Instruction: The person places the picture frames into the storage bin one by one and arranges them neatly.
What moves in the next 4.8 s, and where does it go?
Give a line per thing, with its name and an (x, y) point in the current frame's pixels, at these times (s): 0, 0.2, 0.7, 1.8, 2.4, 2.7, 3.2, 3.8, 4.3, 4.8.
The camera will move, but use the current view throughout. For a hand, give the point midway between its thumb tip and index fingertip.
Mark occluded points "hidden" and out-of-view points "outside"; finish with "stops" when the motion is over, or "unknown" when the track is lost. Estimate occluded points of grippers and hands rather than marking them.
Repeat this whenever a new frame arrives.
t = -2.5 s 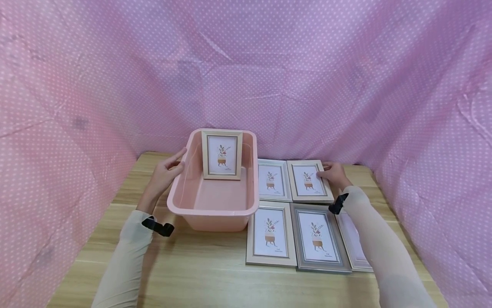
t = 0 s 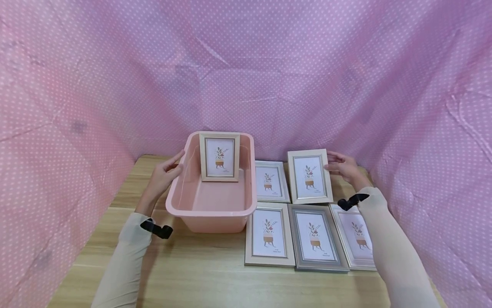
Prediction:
beige wooden picture frame: (310, 176) (309, 176) (309, 175) (308, 168) (301, 160) (297, 157) (290, 154) (281, 145) (275, 139) (266, 134)
right hand: (326, 160) (326, 159) (326, 157) (327, 148) (323, 140) (319, 136) (312, 133) (303, 121) (297, 113) (288, 107)

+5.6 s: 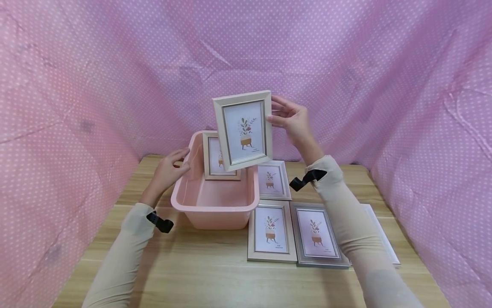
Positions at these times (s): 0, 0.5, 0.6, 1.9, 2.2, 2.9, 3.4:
beige wooden picture frame: (244, 131) (233, 131) (232, 132) (225, 150) (227, 150) (228, 155) (227, 157)
right hand: (267, 105) (257, 108) (256, 109) (247, 131) (247, 134) (246, 142) (242, 142)

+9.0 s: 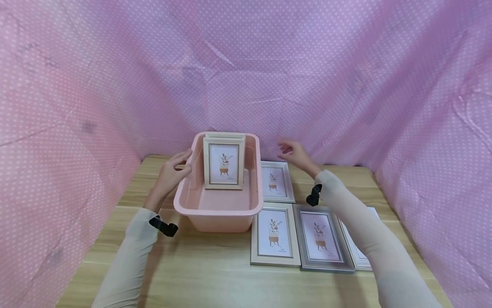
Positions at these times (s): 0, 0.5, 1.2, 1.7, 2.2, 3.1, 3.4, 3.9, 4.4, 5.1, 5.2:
white picture frame: (274, 181) (274, 181) (274, 181) (274, 183) (274, 182) (274, 180) (274, 178) (276, 176) (278, 174) (282, 173) (282, 172)
right hand: (277, 150) (288, 160) (289, 170) (287, 171) (284, 172) (283, 171) (285, 169) (288, 164) (293, 161) (297, 159) (297, 158)

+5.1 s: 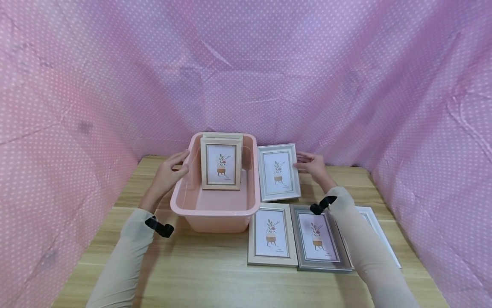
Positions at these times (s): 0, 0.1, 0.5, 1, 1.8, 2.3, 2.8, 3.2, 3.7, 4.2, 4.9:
white picture frame: (278, 173) (278, 172) (282, 171) (286, 167) (287, 150) (283, 135) (261, 127) (241, 129) (228, 133) (227, 142) (227, 147)
right hand: (294, 158) (294, 158) (298, 157) (305, 152) (309, 135) (306, 117) (285, 107) (266, 111) (252, 115) (249, 125) (250, 132)

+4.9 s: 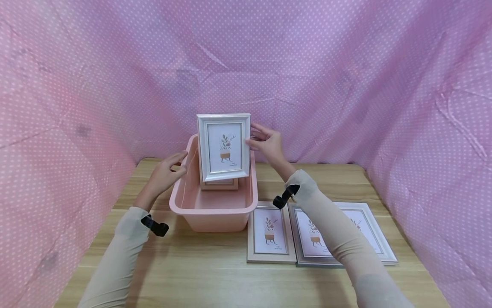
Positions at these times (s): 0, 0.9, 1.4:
right hand: (246, 132) (242, 138) (244, 143)

